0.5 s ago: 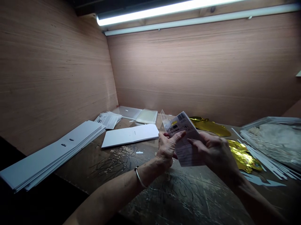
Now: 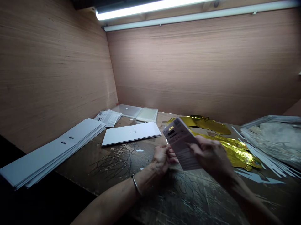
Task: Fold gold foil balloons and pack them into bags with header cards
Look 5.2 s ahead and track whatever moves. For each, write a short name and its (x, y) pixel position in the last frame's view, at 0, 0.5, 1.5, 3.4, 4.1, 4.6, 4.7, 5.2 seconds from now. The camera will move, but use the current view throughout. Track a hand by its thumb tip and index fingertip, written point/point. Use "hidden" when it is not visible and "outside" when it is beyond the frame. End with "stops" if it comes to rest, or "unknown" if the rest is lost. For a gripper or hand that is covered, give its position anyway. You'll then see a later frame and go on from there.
printed white header card: (183, 144) (192, 197) (181, 172) (180, 160) (181, 154) (183, 153) (184, 154) (175, 143)
clear plastic bag: (169, 139) (164, 144) (174, 150) (177, 139) (180, 150) (183, 152) (184, 154) (177, 148)
left hand: (172, 143)/(173, 147) (171, 147)/(170, 152) (179, 161)/(177, 154) (173, 146)/(173, 142) (181, 160)/(181, 153) (184, 160)/(184, 154) (185, 163)/(185, 156) (177, 149)/(177, 145)
right hand: (192, 143)/(193, 149) (203, 195)/(196, 197) (187, 164)/(189, 153) unknown

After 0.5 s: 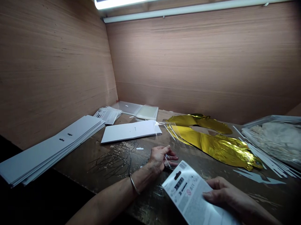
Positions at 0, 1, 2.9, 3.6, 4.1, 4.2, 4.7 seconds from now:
printed white header card: (194, 198) (183, 172) (182, 160) (183, 153) (185, 153) (186, 154) (177, 142)
clear plastic bag: (165, 142) (175, 150) (178, 138) (182, 150) (185, 152) (186, 154) (178, 147)
left hand: (172, 146)/(171, 151) (181, 161)/(178, 154) (175, 145)/(174, 141) (183, 160)/(183, 153) (186, 160)/(185, 153) (187, 163)/(187, 156) (179, 148)/(178, 144)
right hand: (205, 197)/(197, 198) (189, 163)/(190, 153) unknown

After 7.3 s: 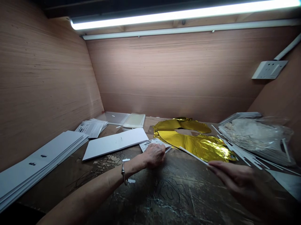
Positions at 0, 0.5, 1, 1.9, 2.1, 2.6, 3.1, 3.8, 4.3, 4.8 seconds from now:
printed white header card: (154, 147) (155, 149) (158, 156) (157, 161) (156, 166) (155, 167) (155, 168) (154, 165) (111, 135) (87, 118)
clear plastic bag: (156, 149) (157, 152) (160, 160) (159, 165) (158, 169) (156, 173) (156, 173) (154, 166) (111, 136) (87, 118)
left hand: (163, 154)/(162, 153) (164, 163)/(165, 160) (166, 172)/(168, 168) (173, 170)/(170, 160) (173, 168)/(168, 154) (173, 170)/(169, 155) (174, 173)/(171, 163) (152, 186)/(166, 176) unknown

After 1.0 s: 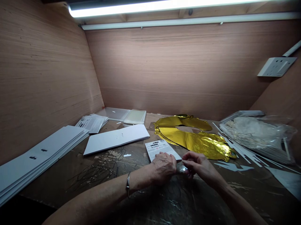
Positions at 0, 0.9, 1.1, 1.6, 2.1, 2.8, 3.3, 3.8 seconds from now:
printed white header card: (162, 152) (161, 157) (159, 162) (158, 163) (159, 164) (157, 161) (113, 131) (87, 113)
clear plastic bag: (164, 156) (162, 161) (161, 165) (159, 169) (160, 169) (157, 162) (113, 131) (87, 113)
left hand: (168, 167)/(170, 164) (175, 166)/(171, 156) (174, 164)/(169, 150) (174, 166)/(170, 152) (175, 168)/(173, 159) (153, 181)/(168, 172) unknown
right hand: (182, 160)/(183, 162) (180, 175)/(178, 180) (181, 175)/(182, 182) (196, 224)/outside unknown

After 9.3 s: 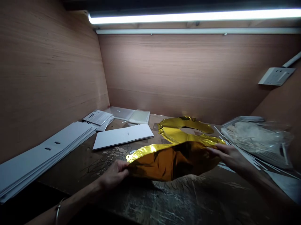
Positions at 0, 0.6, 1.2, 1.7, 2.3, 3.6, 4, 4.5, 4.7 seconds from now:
gold foil balloon: (172, 161) (164, 158) (166, 159) (177, 159) (175, 157) (169, 151) (169, 153) (163, 163) (166, 174)
left hand: (135, 170)/(137, 175) (135, 151)/(136, 149) unknown
right hand: (208, 148)/(212, 156) (194, 149)/(196, 153) (196, 159)/(202, 165) (208, 160)/(211, 161) (210, 166)/(214, 163) (152, 152)/(152, 156) (154, 157)/(153, 158) (167, 168)/(164, 170) (171, 176)/(163, 173)

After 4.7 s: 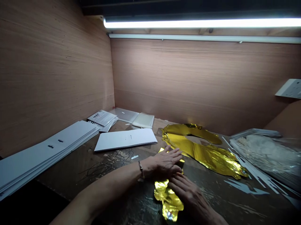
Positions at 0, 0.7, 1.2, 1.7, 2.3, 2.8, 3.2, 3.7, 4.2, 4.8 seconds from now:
gold foil balloon: (169, 186) (170, 165) (169, 163) (170, 163) (169, 163) (168, 165) stops
left hand: (183, 169)/(185, 158) (169, 147)/(172, 140) (173, 176)/(178, 169) (168, 175)/(177, 172) (163, 168)/(165, 171) (160, 167)/(161, 164) (161, 166)/(163, 166) (164, 176)/(167, 173) (161, 151)/(162, 150) (128, 150)/(128, 139)
right hand: (175, 190)/(166, 185) (176, 163)/(179, 168) (183, 162)/(182, 166) (180, 177)/(171, 171) (180, 183)/(174, 171) (178, 166)/(174, 166) (178, 170)/(174, 169) (175, 172)/(172, 168) (171, 159)/(178, 166) (172, 160)/(176, 168)

